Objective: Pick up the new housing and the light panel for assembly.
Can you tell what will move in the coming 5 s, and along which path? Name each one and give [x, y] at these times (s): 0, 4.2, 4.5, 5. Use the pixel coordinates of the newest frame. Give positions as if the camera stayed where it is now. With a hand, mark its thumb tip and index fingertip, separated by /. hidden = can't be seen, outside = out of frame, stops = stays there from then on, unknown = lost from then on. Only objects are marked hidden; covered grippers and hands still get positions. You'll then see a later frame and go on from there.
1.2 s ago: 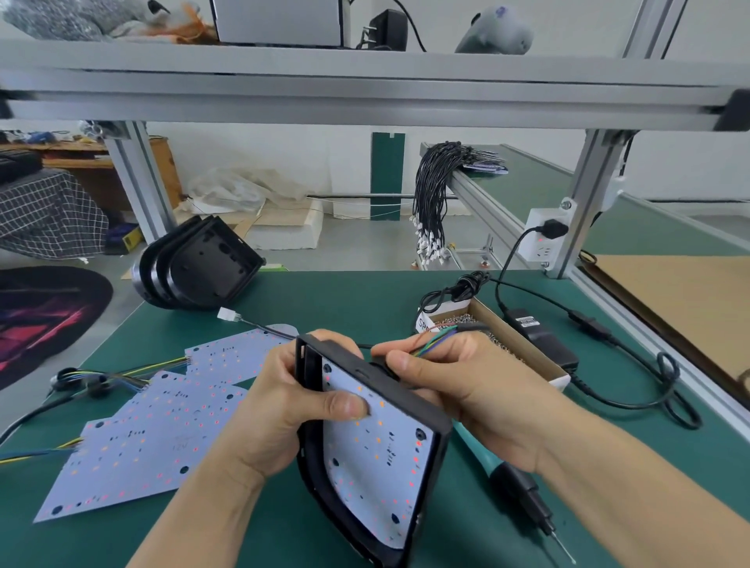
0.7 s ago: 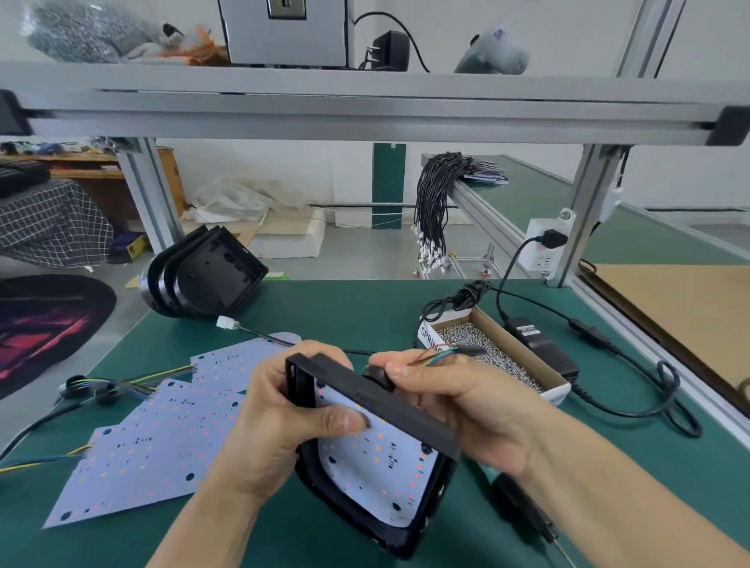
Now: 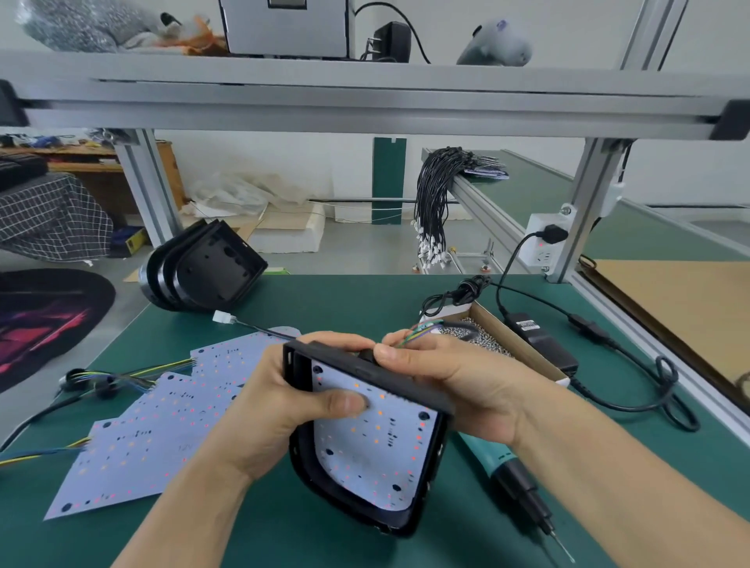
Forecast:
black housing with white LED panel and cable: [368, 436] [342, 451] [355, 433] [373, 426]
left hand: [369, 423]/[376, 353] [334, 430]/[347, 397] [348, 376]/[353, 355] [374, 368]/[364, 340]
right hand: [374, 353]/[363, 362] [335, 354]/[331, 363] [358, 367]/[341, 373] [388, 378]/[378, 357]

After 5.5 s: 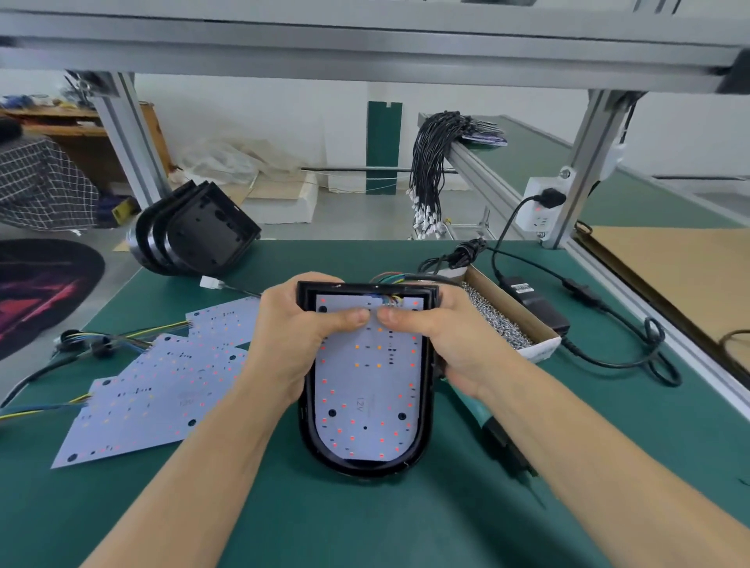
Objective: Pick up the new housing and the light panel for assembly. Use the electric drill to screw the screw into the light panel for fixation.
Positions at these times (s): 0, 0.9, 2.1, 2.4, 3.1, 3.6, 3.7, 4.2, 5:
black housing with white LED panel and cable: [368, 377] [364, 409] [369, 404] [381, 390] [384, 402] stops
teal electric screwdriver: [478, 410] [460, 374] [686, 243] [714, 243] [735, 231] [738, 226] [717, 221] [646, 236] [604, 202]
left hand: [367, 318]/[351, 295] [337, 344]/[324, 347] [349, 359]/[327, 338] [352, 335]/[333, 321] [478, 324]/[480, 324] [465, 305]/[463, 297] [438, 325]/[441, 315] [399, 362]/[411, 350] [398, 367]/[400, 346]
right hand: [377, 316]/[370, 301] [450, 415]/[482, 386] [621, 237]/[647, 247] [627, 241]/[667, 251] [623, 240]/[660, 256] [627, 223]/[668, 247] [610, 213]/[652, 244] [535, 207]/[565, 241] [513, 188]/[551, 229]

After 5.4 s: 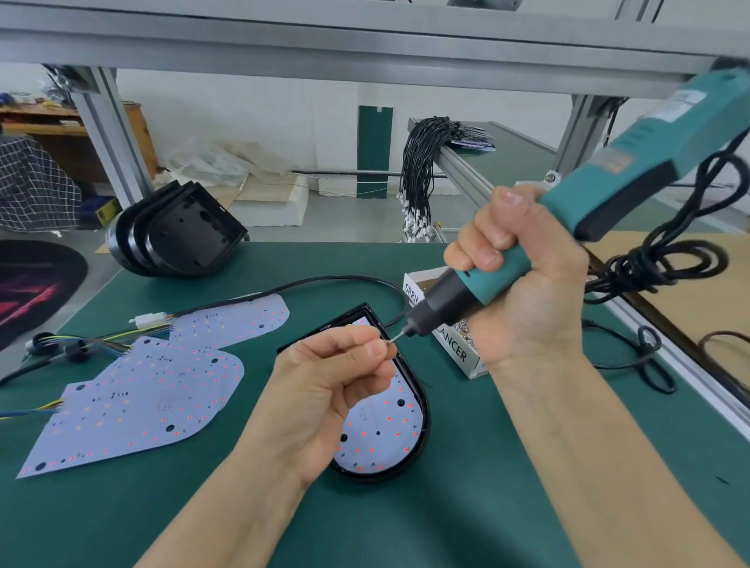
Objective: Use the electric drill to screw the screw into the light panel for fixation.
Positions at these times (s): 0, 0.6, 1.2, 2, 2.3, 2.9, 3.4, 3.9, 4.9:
black housing with white LED panel and cable: [369, 404] [369, 404] [369, 390] [366, 391] [366, 390] [362, 385] stops
teal electric screwdriver: [586, 205] [566, 245] [498, 299] [460, 285] [473, 289] [600, 250] [643, 243] [652, 238] [532, 228]
small silver screw: [389, 342] [391, 350] [391, 427] [386, 426] [387, 427] [379, 433] stops
left hand: [384, 361]/[385, 343] [329, 321]/[328, 321] [354, 391]/[280, 334] [354, 391]/[323, 359] [354, 391]/[330, 362] [344, 377]/[279, 310] [461, 315]/[466, 323] [474, 304]/[483, 304] [375, 323]/[380, 324]
right hand: [487, 200]/[522, 232] [494, 230]/[521, 257] [427, 313]/[459, 328] [405, 323]/[418, 317] [433, 352]/[426, 325] [564, 230]/[560, 248] [569, 229]/[600, 248] [586, 219]/[615, 237] [482, 195]/[505, 227]

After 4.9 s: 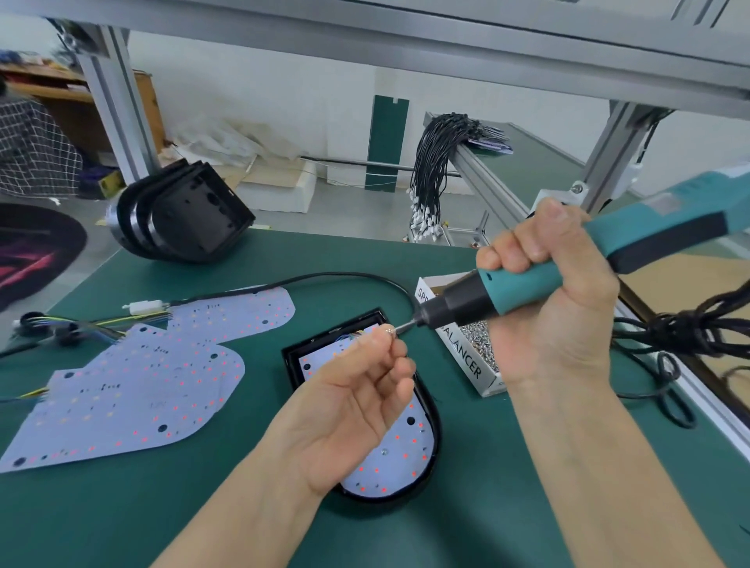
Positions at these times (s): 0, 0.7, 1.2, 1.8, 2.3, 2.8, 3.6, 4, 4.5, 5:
teal electric screwdriver: [592, 252] [593, 259] [589, 272] [589, 275] [577, 275] [554, 266] [521, 268] [488, 244] [478, 236] [670, 251]
small silver screw: [391, 331] [394, 335] [392, 332] [394, 331] [388, 330] [397, 340] [402, 353] [401, 348] [402, 350] hidden
left hand: [397, 338]/[402, 339] [393, 340]/[405, 340] [393, 342]/[401, 336] [388, 334]/[404, 335] [389, 338]/[392, 324] [355, 361]/[286, 320] [362, 372]/[352, 350] [367, 368]/[348, 344] [364, 370]/[344, 347] [441, 308]/[440, 291]
right hand: [535, 208]/[560, 248] [515, 230]/[549, 269] [514, 240]/[543, 275] [519, 237]/[544, 278] [508, 240]/[537, 281] [479, 247]/[509, 274] [451, 265]/[479, 281] [441, 254]/[446, 265] [435, 280]/[437, 263] [692, 219]/[634, 243]

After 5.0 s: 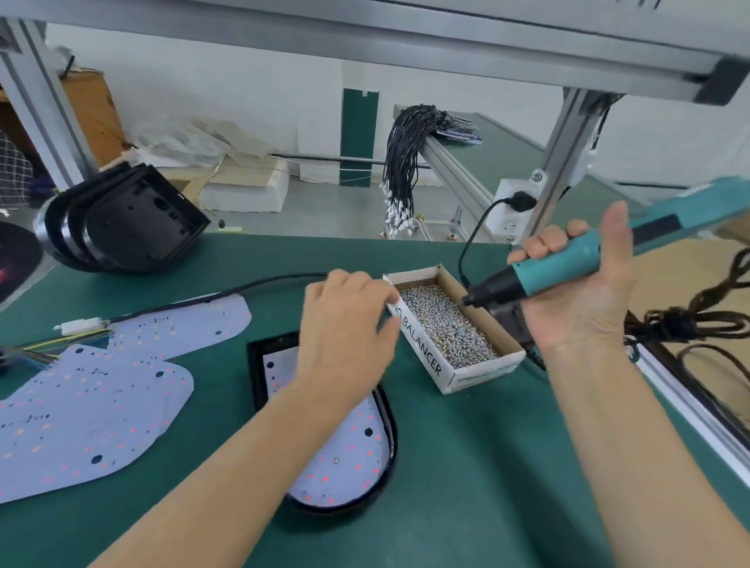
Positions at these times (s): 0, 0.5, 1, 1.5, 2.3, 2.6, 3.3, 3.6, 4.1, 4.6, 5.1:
black housing with white LED panel and cable: [330, 427] [330, 427] [330, 427] [330, 427] [330, 427] [330, 427] [330, 427] [331, 418] stops
teal electric screwdriver: [609, 240] [660, 253] [659, 252] [536, 245] [510, 248] [502, 265] [490, 266] [446, 268] [409, 268] [384, 254] [346, 239]
small silver screw: hidden hidden [420, 309] [332, 332] [325, 342] [324, 344] [305, 345] [296, 351] [282, 365] [275, 370] [257, 374]
left hand: [394, 309]/[394, 291] [438, 332]/[443, 340] [418, 313]/[421, 308] [324, 354]/[317, 335] [314, 358]/[306, 335] [318, 351]/[306, 334] [258, 355]/[225, 337] [304, 377]/[267, 374] [313, 381]/[297, 372] stops
right hand: [626, 207]/[578, 233] [654, 203]/[626, 242] [701, 222]/[615, 234] [465, 211]/[488, 247] [426, 231]/[459, 248] [423, 245]/[453, 264] [415, 240]/[444, 266] [379, 253]/[409, 271] [344, 265]/[372, 275] [312, 270]/[342, 268] [306, 306]/[306, 277]

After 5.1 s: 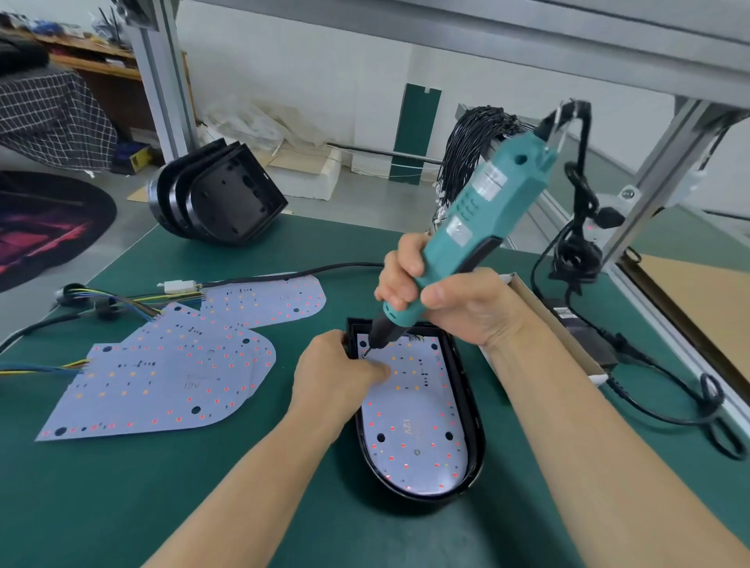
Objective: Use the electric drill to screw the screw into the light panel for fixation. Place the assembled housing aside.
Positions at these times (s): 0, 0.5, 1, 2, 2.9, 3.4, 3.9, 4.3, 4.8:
black housing with white LED panel and cable: [412, 408] [382, 392] [389, 364] [630, 299] outside outside outside outside outside
teal electric screwdriver: [463, 237] [510, 299] [484, 383] [468, 369] stops
small silver screw: [417, 452] [389, 439] [400, 425] hidden hidden hidden hidden hidden hidden
left hand: [392, 370]/[377, 356] [355, 356]/[351, 347] [350, 322]/[347, 308] [359, 274]/[368, 279] outside outside outside [726, 414]/outside [588, 367]/[577, 312]
right hand: [417, 297]/[419, 269] [480, 260]/[488, 289] [449, 332]/[462, 347] [645, 284]/[642, 271] outside outside outside outside [651, 330]/[677, 301]

